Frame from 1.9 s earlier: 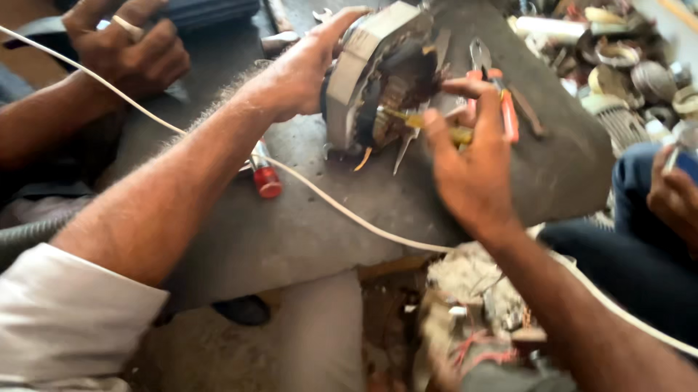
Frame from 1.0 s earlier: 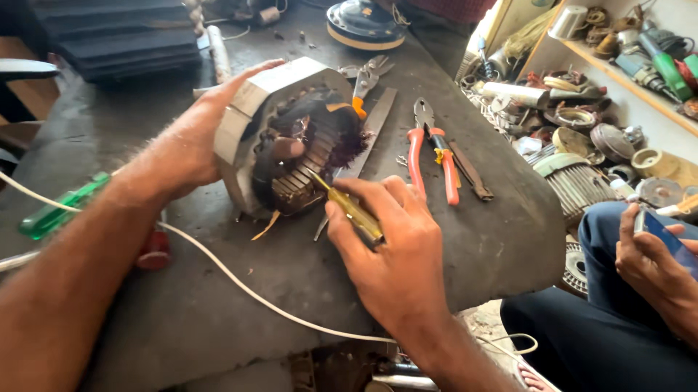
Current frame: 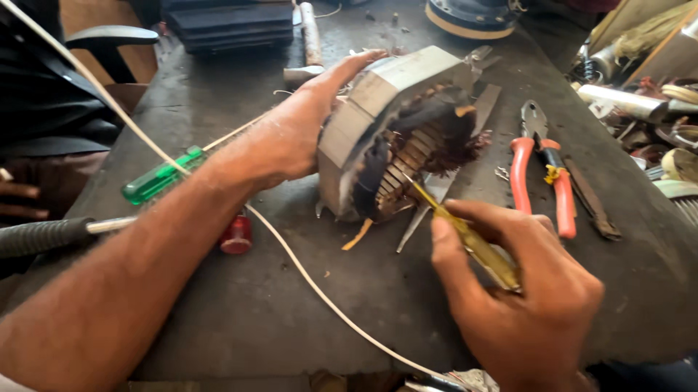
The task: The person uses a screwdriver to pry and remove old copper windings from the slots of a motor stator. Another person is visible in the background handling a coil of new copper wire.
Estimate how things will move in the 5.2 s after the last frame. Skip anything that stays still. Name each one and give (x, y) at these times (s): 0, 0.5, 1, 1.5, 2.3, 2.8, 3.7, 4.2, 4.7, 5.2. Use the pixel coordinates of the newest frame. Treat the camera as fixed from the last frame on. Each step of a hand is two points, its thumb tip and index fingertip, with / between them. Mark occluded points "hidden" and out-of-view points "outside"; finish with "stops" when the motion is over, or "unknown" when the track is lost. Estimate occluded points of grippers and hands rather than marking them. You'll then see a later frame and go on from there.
motor stator with old copper windings: (396, 133) (392, 135) (391, 132) (394, 129) (390, 127) stops
small yellow screwdriver: (462, 234) (470, 229) (475, 241) (456, 218) (441, 179) (431, 204) (442, 186) (438, 182) (471, 181) (444, 186)
left hand: (374, 155)/(387, 47) (334, 18)/(349, 71) (386, 85)/(398, 157) (392, 91)/(416, 126) (395, 79)/(419, 133) (394, 79)/(408, 139) (405, 88)/(384, 164) (390, 74)/(418, 122) (392, 78)/(403, 132) (396, 83)/(406, 150)
right hand: (442, 223)/(465, 204) (457, 220)/(469, 201) (474, 226)/(477, 211) (428, 209)/(447, 184) (415, 162)/(425, 164) (410, 192)/(431, 183) (416, 180)/(433, 165) (414, 175)/(428, 161) (437, 171)/(454, 160) (419, 180)/(431, 174)

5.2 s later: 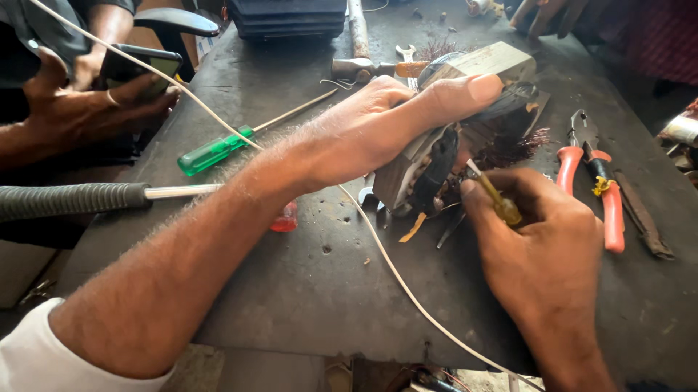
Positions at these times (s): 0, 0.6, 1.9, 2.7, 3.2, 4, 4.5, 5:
small yellow screwdriver: (494, 195) (501, 183) (509, 180) (524, 179) (491, 189) (473, 200) (468, 216) (462, 218)
left hand: (483, 89)/(462, 156) (497, 70)/(498, 138) (484, 80)/(493, 111) (479, 78)/(468, 133) (486, 85)/(468, 141) (495, 77)/(484, 120) (480, 90)/(447, 149) (476, 95)/(418, 166)
right hand: (470, 187)/(480, 182) (466, 177)/(476, 178) (471, 179)/(474, 182) (482, 172)/(482, 171) (459, 184)/(465, 177) (449, 197)/(456, 172) (445, 216)/(456, 180) (448, 223)/(450, 177)

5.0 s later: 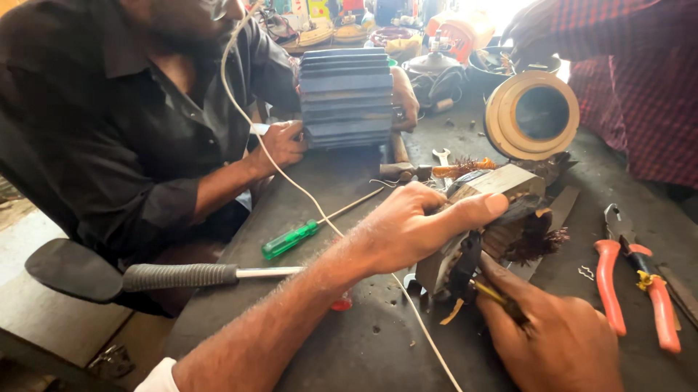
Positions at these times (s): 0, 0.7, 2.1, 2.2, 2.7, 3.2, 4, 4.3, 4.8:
small yellow screwdriver: (499, 299) (521, 290) (500, 291) (502, 290) (514, 271) (494, 262) (500, 278) (493, 286) (482, 278)
left hand: (492, 207)/(451, 255) (500, 199)/(500, 228) (482, 198)/(480, 248) (492, 197)/(497, 228) (494, 200)/(499, 222) (492, 194)/(497, 222) (494, 200)/(489, 247) (489, 195)/(497, 236) (488, 197)/(477, 248)
right hand: (486, 304)/(485, 259) (504, 285)/(514, 262) (478, 288)/(491, 259) (484, 286)/(497, 266) (495, 267)/(514, 265) (495, 262)/(500, 245) (482, 272)/(490, 247) (475, 281)/(476, 253) (477, 281)/(471, 267)

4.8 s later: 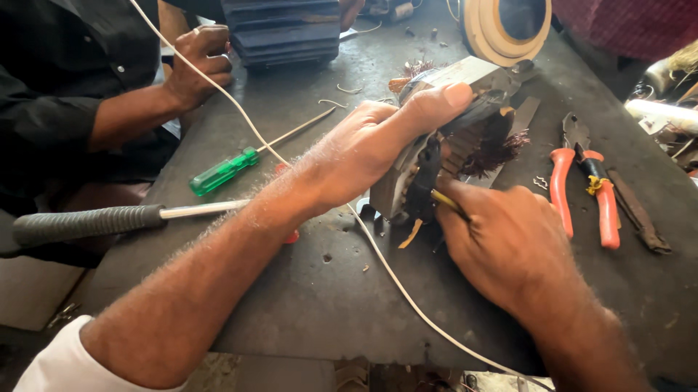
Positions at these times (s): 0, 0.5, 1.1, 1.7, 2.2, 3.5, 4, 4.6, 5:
small yellow screwdriver: (446, 201) (459, 197) (453, 201) (441, 197) (485, 202) (461, 179) (477, 152) (498, 167) (480, 203)
left hand: (455, 97)/(441, 168) (456, 94)/(445, 161) (453, 88)/(448, 158) (450, 91)/(451, 139) (457, 90)/(454, 157) (458, 97)/(461, 156) (461, 91)/(465, 151) (460, 93)/(459, 156) (457, 92)/(462, 150)
right hand: (441, 205)/(435, 191) (443, 201)/(445, 172) (443, 195)/(452, 172) (436, 196)/(444, 168) (462, 189)/(484, 172) (445, 176)/(460, 165) (446, 162)/(436, 180) (464, 169)/(474, 160) (467, 205)/(475, 180)

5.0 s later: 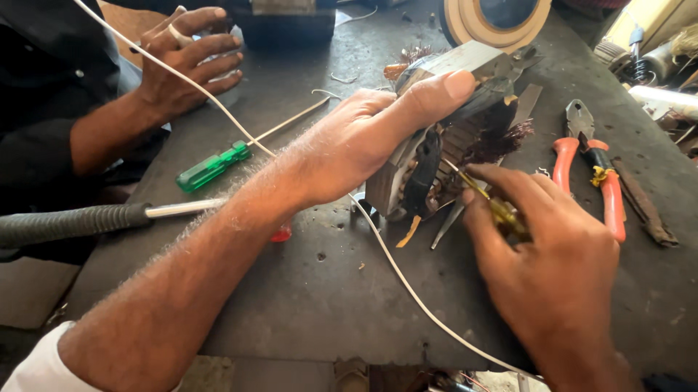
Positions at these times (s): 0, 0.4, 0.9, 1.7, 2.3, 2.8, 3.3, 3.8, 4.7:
motor stator with old copper windings: (438, 128) (443, 126) (443, 128) (465, 145) (449, 143) (446, 140) (450, 140) (448, 144) (434, 133)
small yellow screwdriver: (484, 196) (487, 214) (483, 212) (490, 226) (484, 230) (491, 217) (491, 177) (476, 189) (497, 201)
left hand: (462, 77)/(466, 140) (458, 78)/(464, 141) (461, 81)/(467, 144) (474, 99)/(452, 154) (455, 107)/(443, 157) (456, 104)/(444, 157) (462, 100)/(456, 142) (449, 112)/(431, 159) (393, 87)/(391, 114)
right hand: (470, 198)/(479, 172) (463, 211)/(465, 182) (463, 211)/(472, 180) (463, 211)/(474, 185) (460, 213)/(470, 196) (461, 201)/(475, 189) (493, 184)/(504, 183) (482, 200)/(491, 177) (492, 205)/(501, 187)

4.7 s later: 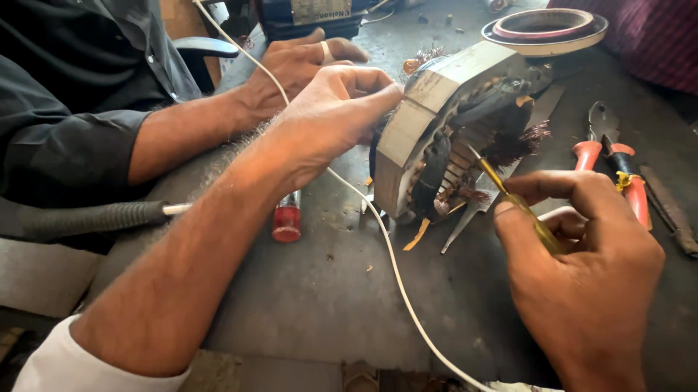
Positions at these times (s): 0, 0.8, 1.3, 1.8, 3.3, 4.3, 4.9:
motor stator with old copper windings: (450, 133) (453, 134) (458, 136) (458, 137) (469, 145) (455, 140) (450, 133)
small yellow screwdriver: (515, 203) (524, 209) (512, 219) (514, 222) (551, 192) (521, 214) (503, 222)
left hand: (408, 87)/(408, 115) (426, 157)/(429, 65) (426, 141)/(402, 25) (420, 53)/(441, 62) (427, 77)/(460, 116) (419, 58)/(436, 57) (414, 62)/(440, 60)
right hand: (509, 207)/(520, 188) (511, 201)/(538, 173) (493, 209)/(512, 195) (489, 219)/(507, 200) (530, 215)/(536, 207) (492, 209)/(510, 200) (478, 208)/(492, 189)

